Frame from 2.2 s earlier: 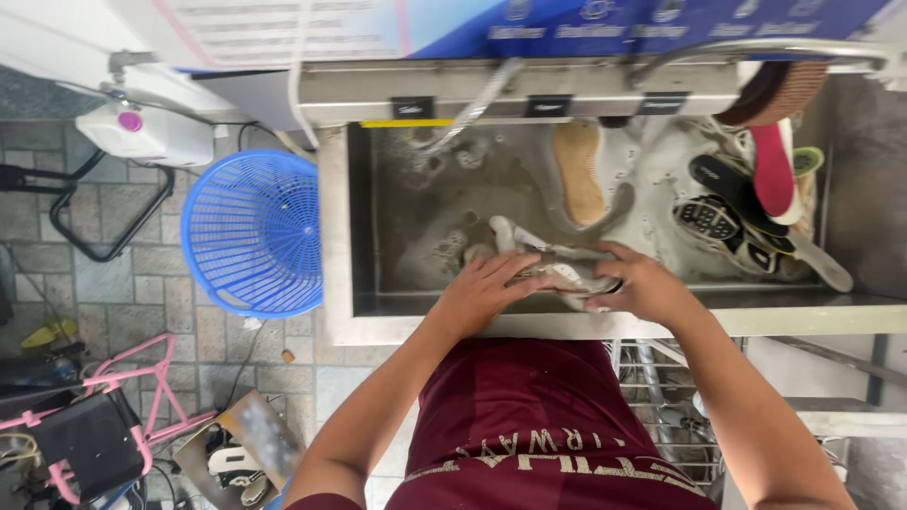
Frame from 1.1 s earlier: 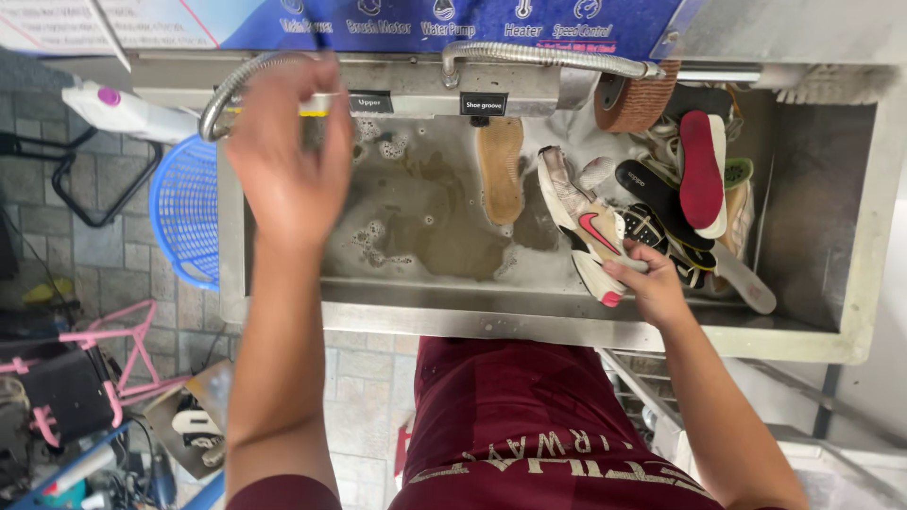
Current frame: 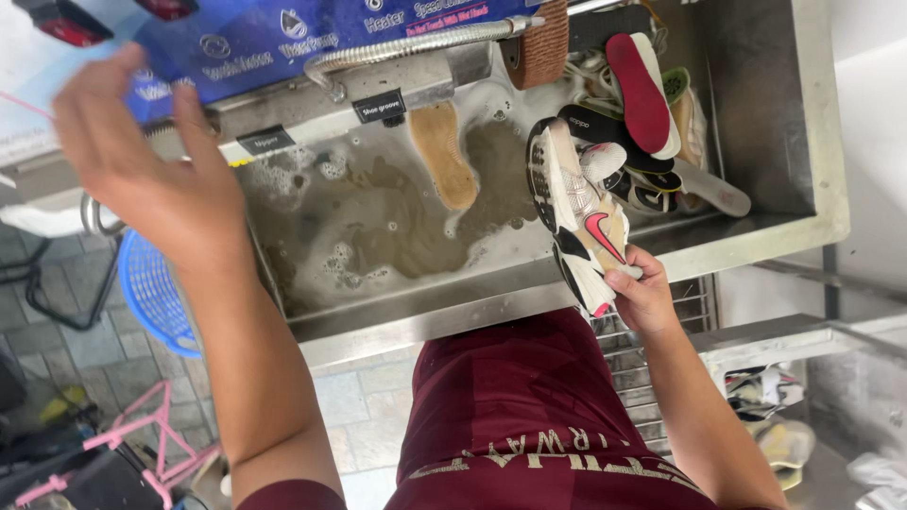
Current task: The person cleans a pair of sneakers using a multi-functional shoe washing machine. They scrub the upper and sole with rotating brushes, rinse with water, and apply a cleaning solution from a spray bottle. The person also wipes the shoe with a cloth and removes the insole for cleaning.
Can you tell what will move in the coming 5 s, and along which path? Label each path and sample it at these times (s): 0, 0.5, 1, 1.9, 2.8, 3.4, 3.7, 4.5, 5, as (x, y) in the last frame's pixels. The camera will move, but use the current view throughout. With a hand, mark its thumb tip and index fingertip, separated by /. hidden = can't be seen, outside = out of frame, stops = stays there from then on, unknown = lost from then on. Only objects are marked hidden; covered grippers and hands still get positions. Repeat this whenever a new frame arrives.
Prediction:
white and beige sneaker with pink swoosh: (581, 217) (597, 204) (600, 200) (612, 190) (594, 188) (591, 180) (593, 134) (573, 128) (577, 112)
left hand: (187, 113)/(146, 68) (83, 46)/(55, 42) (222, 15)/(192, 31) (592, 138)/(576, 106) (547, 107)/(557, 99) (543, 102)/(557, 92) (534, 82)/(556, 82) (516, 78)/(529, 76) (531, 59)/(540, 52)
right hand: (613, 278)/(621, 267) (635, 250)/(644, 241) (636, 248)/(648, 242) (649, 224)/(640, 217) (574, 193)/(574, 185) (569, 174)/(573, 169) (574, 127)/(577, 126) (571, 95)/(558, 91) (586, 68)/(570, 72)

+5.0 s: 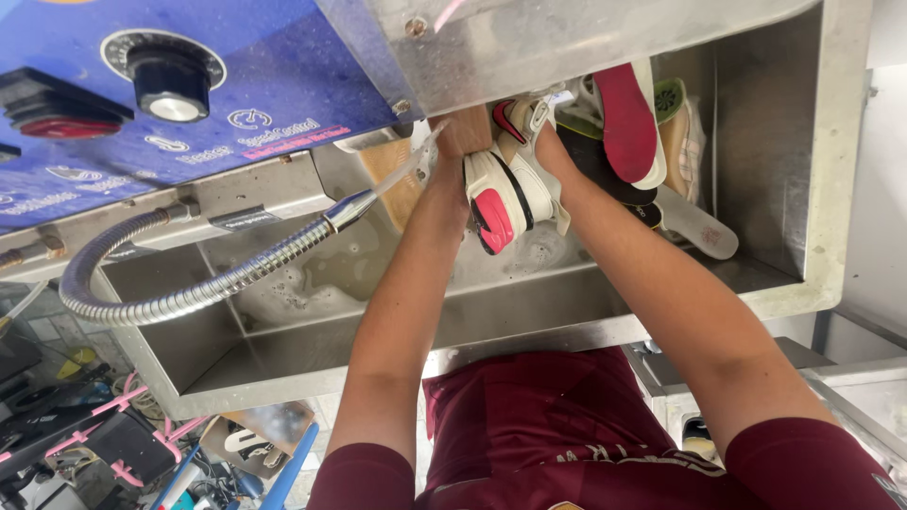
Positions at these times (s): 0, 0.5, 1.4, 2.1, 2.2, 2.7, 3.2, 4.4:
white and beige sneaker with pink swoosh: (513, 153) (510, 154) (520, 210) (544, 301) (524, 296) (521, 269) (530, 239) (490, 168)
left hand: (457, 88)/(471, 76) (465, 132)/(481, 126) (460, 160)/(483, 151) (512, 277)/(490, 195) (496, 266)/(476, 191) (463, 193)/(494, 178) (467, 158)/(493, 152) (477, 103)/(488, 92)
right hand: (518, 105)/(501, 109) (512, 133)/(497, 115) (512, 203)/(500, 185) (560, 318)/(551, 293) (565, 306)/(553, 284) (552, 349)/(556, 340) (553, 289)/(565, 293) (502, 139)/(503, 163)

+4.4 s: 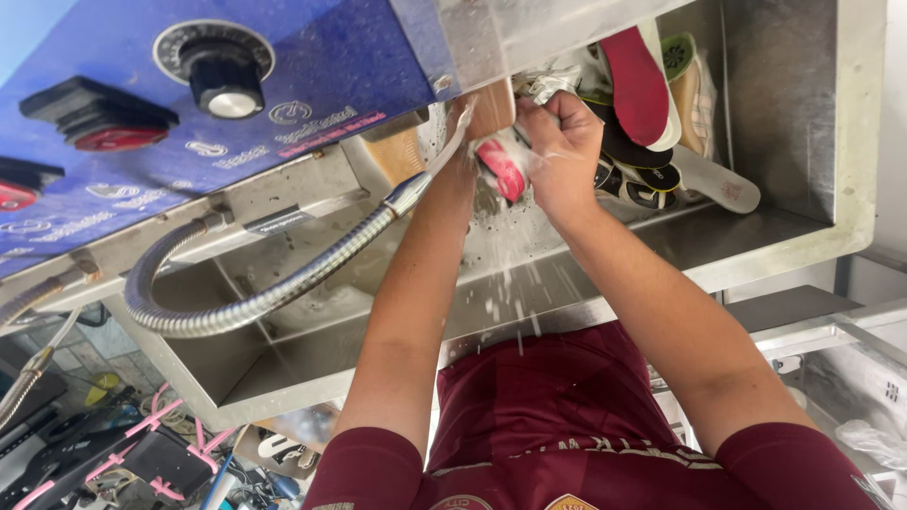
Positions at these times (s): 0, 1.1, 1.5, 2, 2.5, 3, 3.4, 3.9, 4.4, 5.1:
white and beige sneaker with pink swoosh: (513, 142) (523, 168) (517, 162) (537, 187) (552, 216) (552, 202) (546, 193) (535, 176) (538, 221) (563, 258)
left hand: (494, 79)/(503, 68) (536, 199)/(488, 125) (544, 211)/(511, 148) (526, 191)/(506, 147) (488, 163)/(500, 138) (450, 128)/(474, 104) (463, 117)/(482, 100) (457, 99)/(484, 84) (456, 147)/(499, 130) (499, 224)/(509, 181)
right hand: (529, 108)/(532, 132) (557, 125)/(567, 159) (543, 109)/(540, 131) (540, 148)/(541, 147) (574, 278)/(554, 219) (567, 201)/(529, 187) (548, 182)/(521, 177) (539, 174)/(517, 164) (557, 260)/(536, 217) (604, 318)/(583, 266)

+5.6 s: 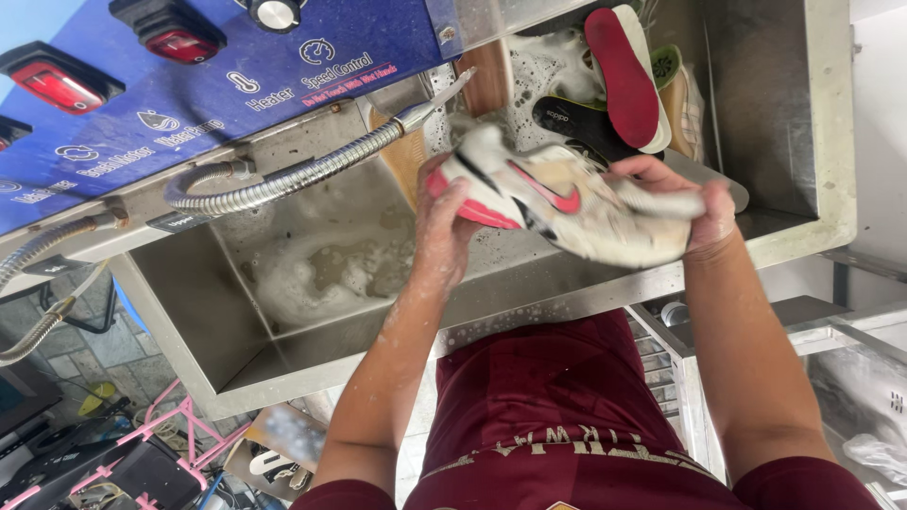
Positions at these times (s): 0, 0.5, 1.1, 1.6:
white and beige sneaker with pink swoosh: (560, 203) (517, 205) (508, 214) (510, 221)
left hand: (465, 191)/(454, 159) (501, 285)/(461, 240) (458, 198)/(421, 163) (489, 157)/(502, 124)
right hand: (715, 199)/(613, 170) (580, 169)/(529, 144) (496, 250)/(531, 163) (511, 240)/(521, 189)

